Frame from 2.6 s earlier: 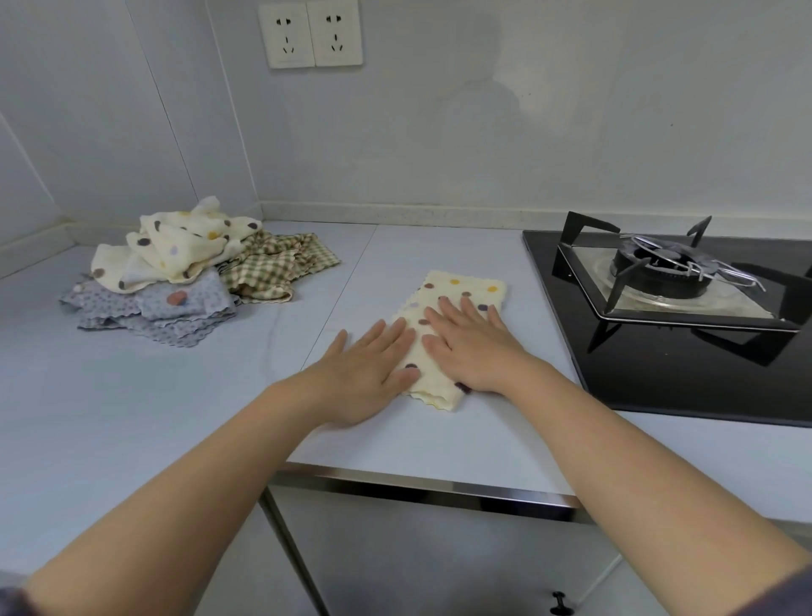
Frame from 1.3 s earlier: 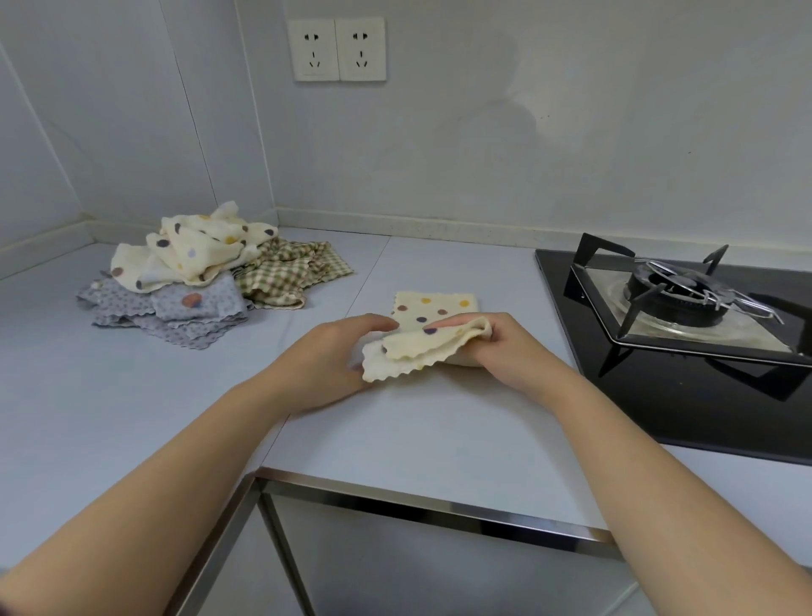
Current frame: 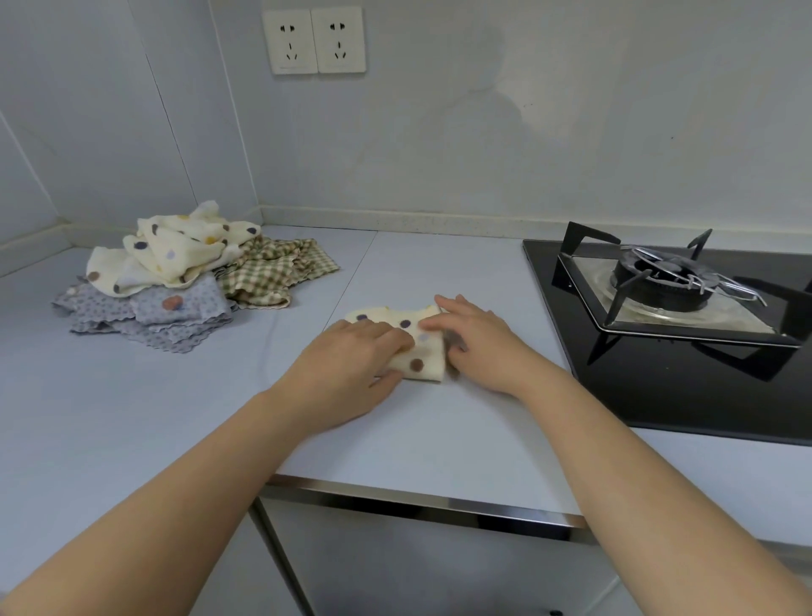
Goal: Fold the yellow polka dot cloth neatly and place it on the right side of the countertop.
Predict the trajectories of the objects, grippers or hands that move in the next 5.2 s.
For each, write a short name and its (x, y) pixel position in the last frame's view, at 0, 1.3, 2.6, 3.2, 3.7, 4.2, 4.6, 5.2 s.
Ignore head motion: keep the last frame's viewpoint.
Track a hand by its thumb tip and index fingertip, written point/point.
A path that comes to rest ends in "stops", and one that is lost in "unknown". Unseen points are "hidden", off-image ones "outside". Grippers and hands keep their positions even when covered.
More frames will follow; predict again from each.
pale yellow polka dot cloth: (403, 342) (574, 150) outside outside outside outside outside outside
left hand: (395, 368)/(406, 351) (529, 82)/(525, 123) outside outside outside outside outside outside
right hand: (458, 343)/(417, 318) (632, 136)/(618, 124) outside outside outside outside outside outside

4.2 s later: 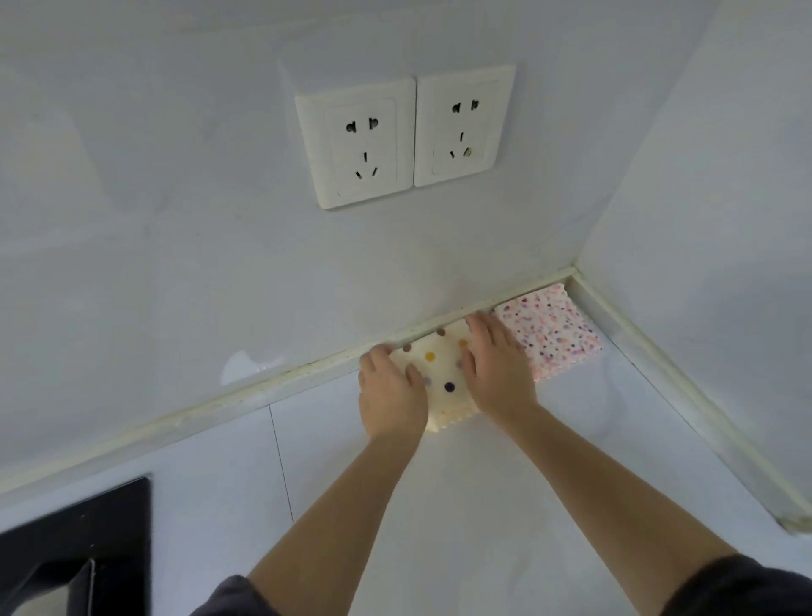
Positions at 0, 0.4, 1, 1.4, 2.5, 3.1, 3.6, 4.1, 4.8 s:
left hand: (404, 361)/(392, 347) (412, 418)/(390, 375) outside unknown
right hand: (466, 346)/(469, 323) (452, 389)/(454, 353) outside unknown

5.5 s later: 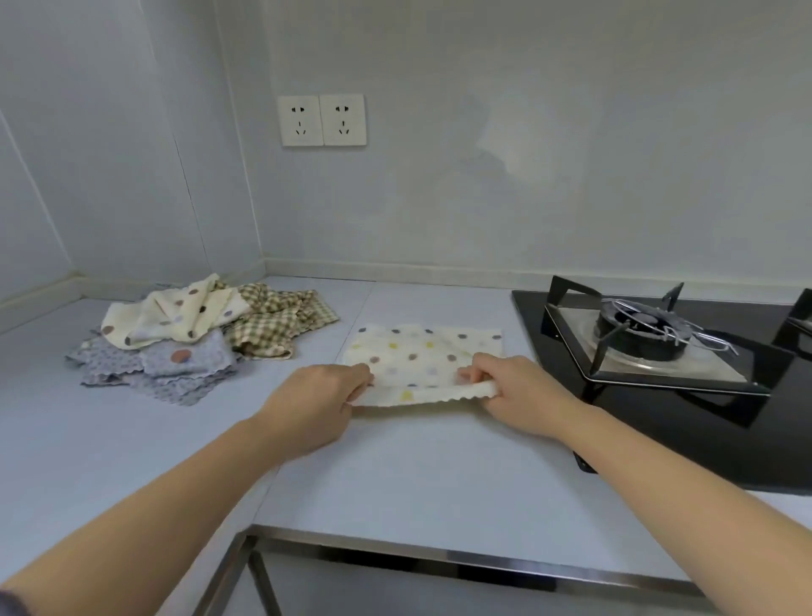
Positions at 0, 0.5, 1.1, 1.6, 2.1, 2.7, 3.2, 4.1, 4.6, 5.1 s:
pale yellow polka dot cloth: (420, 365) (420, 393) (412, 374) (415, 375) (417, 373) (422, 375) (428, 367) (418, 355) (415, 373) (421, 373)
left hand: (339, 394)/(347, 400) (349, 372)/(342, 384) (337, 357)/(336, 360) (336, 354)/(338, 354) (391, 358)/(387, 354) (416, 394)/(421, 360) (429, 396)/(420, 393) (379, 369)/(401, 367) (382, 354)/(378, 350) (411, 365)/(402, 355)
right hand: (486, 395)/(478, 392) (497, 370)/(492, 381) (486, 343)/(488, 356) (492, 337)/(492, 352) (466, 347)/(457, 344) (441, 370)/(426, 349) (472, 365)/(439, 340) (443, 358)/(431, 362) (445, 365)/(456, 360) (449, 361)/(449, 356)

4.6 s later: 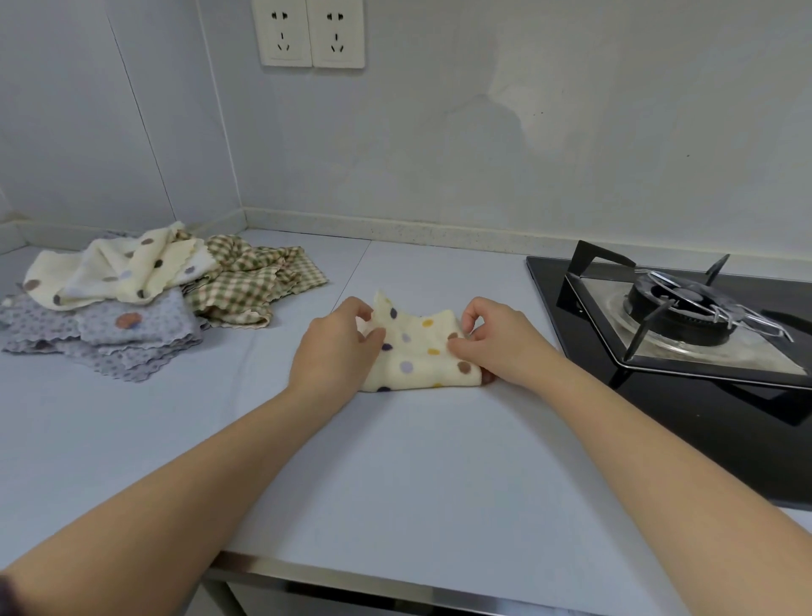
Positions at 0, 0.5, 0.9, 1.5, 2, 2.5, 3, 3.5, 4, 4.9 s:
pale yellow polka dot cloth: (419, 352) (426, 352) (414, 336) (418, 315) (460, 324) (453, 371) (443, 392) (425, 427) (418, 394) (446, 344)
left hand: (377, 325)/(372, 319) (413, 340)/(402, 327) (383, 367)/(406, 333) (379, 307)/(396, 304) (407, 325)/(407, 308) (415, 386)/(423, 370) (406, 423)/(406, 415) (368, 473)/(389, 474) (381, 359)/(364, 350) (417, 371)/(401, 321)
right hand: (453, 340)/(466, 334) (457, 335)/(458, 329) (471, 349)/(440, 339) (448, 324)/(440, 309) (489, 294)/(480, 287) (472, 286)/(473, 312) (453, 308)/(452, 329) (418, 338)/(418, 356) (435, 334)/(427, 346) (480, 331)/(470, 332)

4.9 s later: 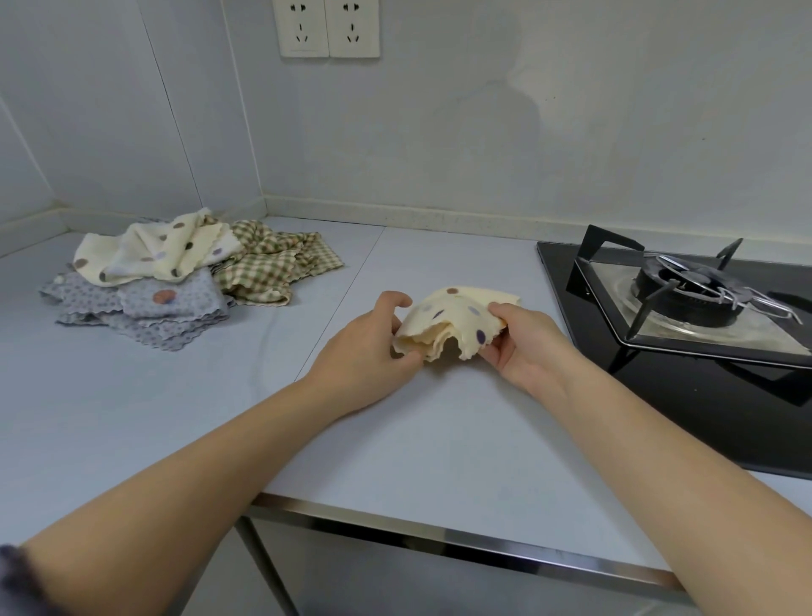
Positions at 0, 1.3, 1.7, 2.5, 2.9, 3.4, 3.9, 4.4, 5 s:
pale yellow polka dot cloth: (453, 320) (436, 329) (445, 318) (427, 328) (519, 197) outside outside outside outside
left hand: (426, 344)/(411, 299) (403, 310)/(404, 322) (405, 294)/(387, 333) (389, 255)/(400, 290) (462, 129)/(488, 150) outside outside outside outside
right hand: (486, 309)/(476, 309) (475, 290)/(461, 291) (492, 274)/(486, 298) (471, 291)/(463, 307) (580, 151)/(564, 153) outside outside outside outside

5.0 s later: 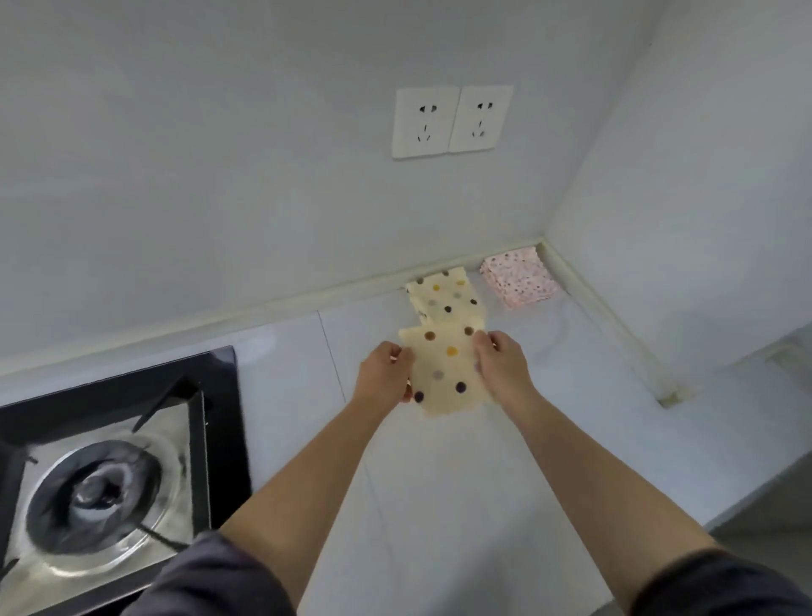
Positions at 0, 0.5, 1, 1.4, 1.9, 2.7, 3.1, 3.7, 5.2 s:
pale yellow polka dot cloth: (445, 367) (446, 294) (440, 297) (445, 294) (445, 294) hidden hidden hidden hidden
left hand: (406, 348)/(407, 360) (413, 282)/(416, 291) (437, 304)/(421, 287) (427, 324)/(402, 296) outside/(117, 565) unknown
right hand: (481, 332)/(480, 353) (469, 266)/(469, 278) (448, 297)/(443, 282) (453, 304)/(451, 286) (228, 536)/(218, 493) outside unknown

